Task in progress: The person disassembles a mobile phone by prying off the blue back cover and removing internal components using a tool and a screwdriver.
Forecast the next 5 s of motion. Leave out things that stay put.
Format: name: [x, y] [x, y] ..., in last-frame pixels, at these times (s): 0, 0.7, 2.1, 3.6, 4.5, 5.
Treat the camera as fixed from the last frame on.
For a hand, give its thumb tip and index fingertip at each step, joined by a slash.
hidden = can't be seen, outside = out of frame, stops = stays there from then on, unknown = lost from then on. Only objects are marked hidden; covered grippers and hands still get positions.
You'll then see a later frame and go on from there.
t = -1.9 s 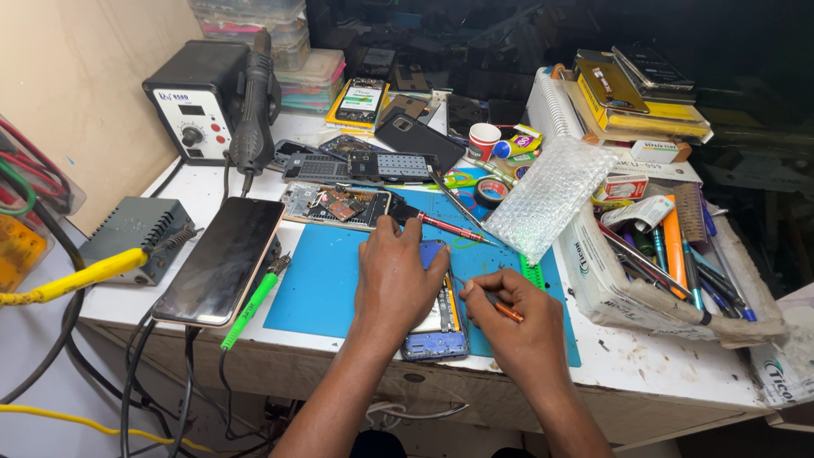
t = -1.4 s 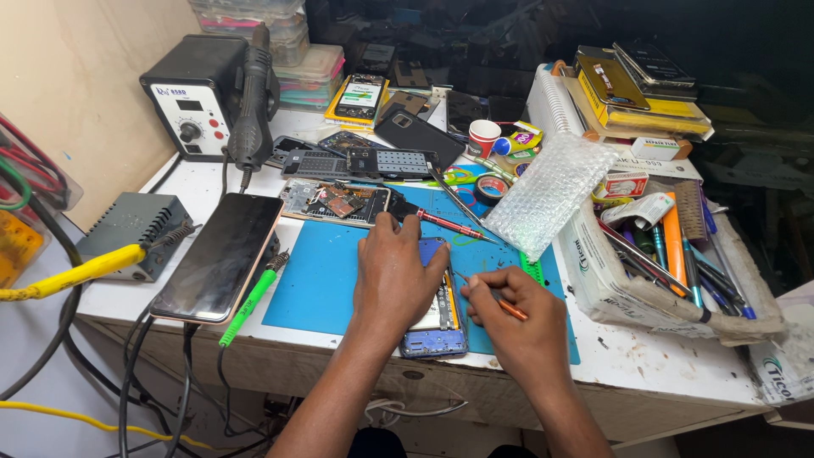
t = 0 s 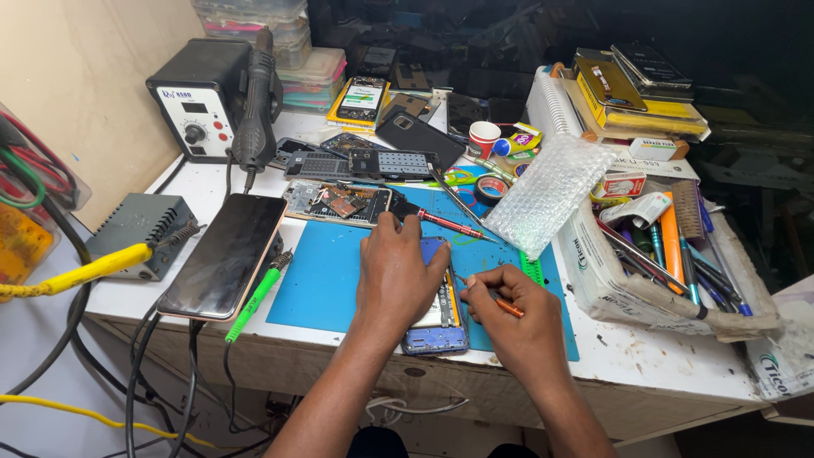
orange-handled precision knife: [496, 299] [491, 296] [490, 291] [493, 296] [476, 297] [501, 285]
right hand: [472, 281]/[471, 287] [468, 280]/[468, 284] [467, 277]/[467, 281] [470, 281]/[473, 291] [460, 285]/[467, 289] [479, 268]/[482, 254]

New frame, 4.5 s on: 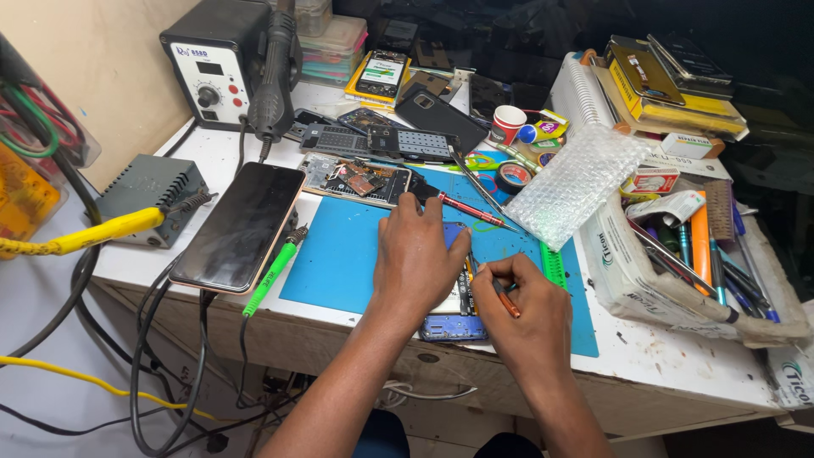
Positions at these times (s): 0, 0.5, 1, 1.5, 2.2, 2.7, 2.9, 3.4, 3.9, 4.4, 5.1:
opened blue smartphone: [453, 286] [452, 286] [453, 288] [451, 289] [452, 291] [450, 291] [449, 293] [437, 289] stops
orange-handled precision knife: [499, 290] [528, 279] [527, 277] [527, 274] [529, 276] [530, 278] [531, 274] [520, 304] [511, 301] stops
left hand: [467, 235]/[438, 210] [464, 234]/[436, 216] [461, 233]/[434, 216] [461, 233]/[434, 216] [461, 233]/[433, 220] [462, 240]/[439, 212] [484, 285]/[445, 216] [465, 293]/[451, 231] stops
right hand: [483, 276]/[490, 281] [506, 260]/[509, 246] [475, 264]/[484, 252] [497, 261]/[502, 252] [504, 249]/[511, 248] [513, 270]/[508, 255] [512, 261]/[509, 252] [501, 288]/[505, 291] [492, 281]/[497, 285] [490, 282]/[497, 287] [489, 274]/[498, 277]

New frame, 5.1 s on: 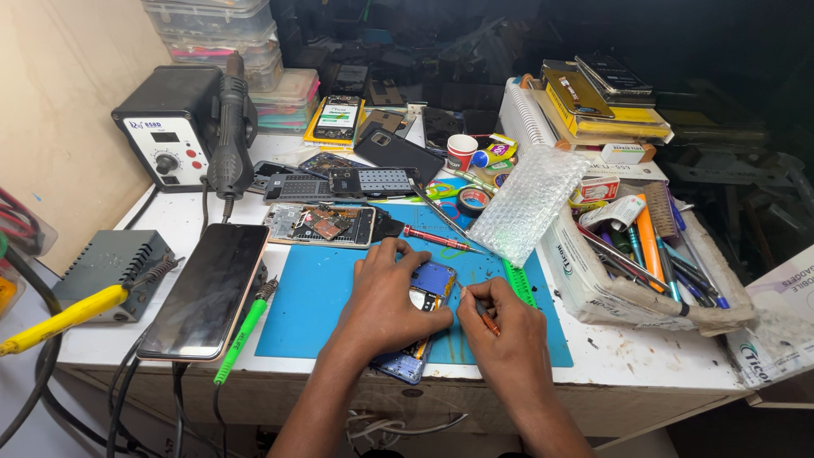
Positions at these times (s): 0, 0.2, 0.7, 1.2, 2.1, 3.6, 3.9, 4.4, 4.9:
opened blue smartphone: [415, 318] [417, 317] [414, 318] [415, 318] [418, 316] [417, 315] [417, 316] [386, 301] [386, 298]
orange-handled precision knife: [483, 317] [486, 312] [487, 315] [484, 312] [486, 308] hidden hidden [529, 314] [523, 292]
left hand: [442, 318]/[421, 259] [444, 317]/[421, 257] [444, 316]/[420, 256] [445, 315]/[422, 256] [448, 314]/[424, 256] [444, 314]/[422, 257] [445, 314]/[421, 258] [431, 322]/[426, 261] [488, 295]/[470, 296]
right hand: [460, 294]/[471, 296] [463, 294]/[473, 293] [465, 297]/[471, 299] [465, 293]/[473, 294] [464, 288]/[474, 291] [458, 277]/[468, 270] [471, 279]/[476, 259] [505, 293]/[496, 264] [497, 277]/[491, 267]

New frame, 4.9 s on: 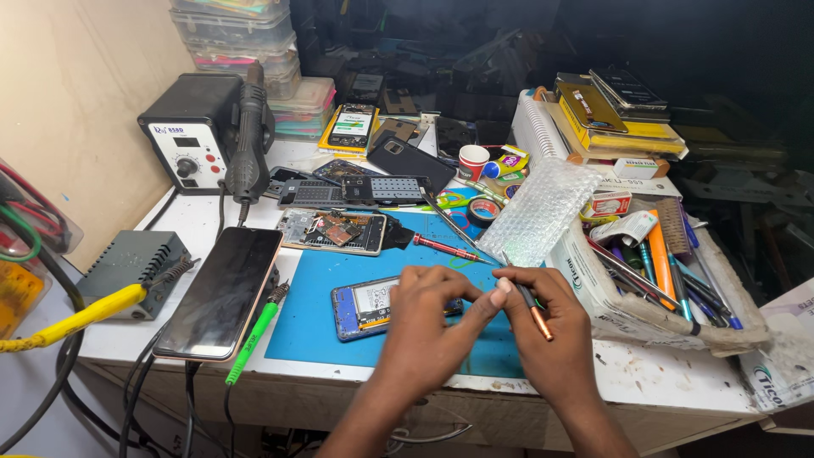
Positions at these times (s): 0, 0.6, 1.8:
orange-handled precision knife: [530, 302] [576, 322] [495, 338]
left hand: [495, 303]/[478, 304] [452, 267]/[443, 242] [448, 284]/[438, 264]
right hand: [505, 285]/[499, 275] [557, 300]/[556, 266] [474, 332]/[476, 320]

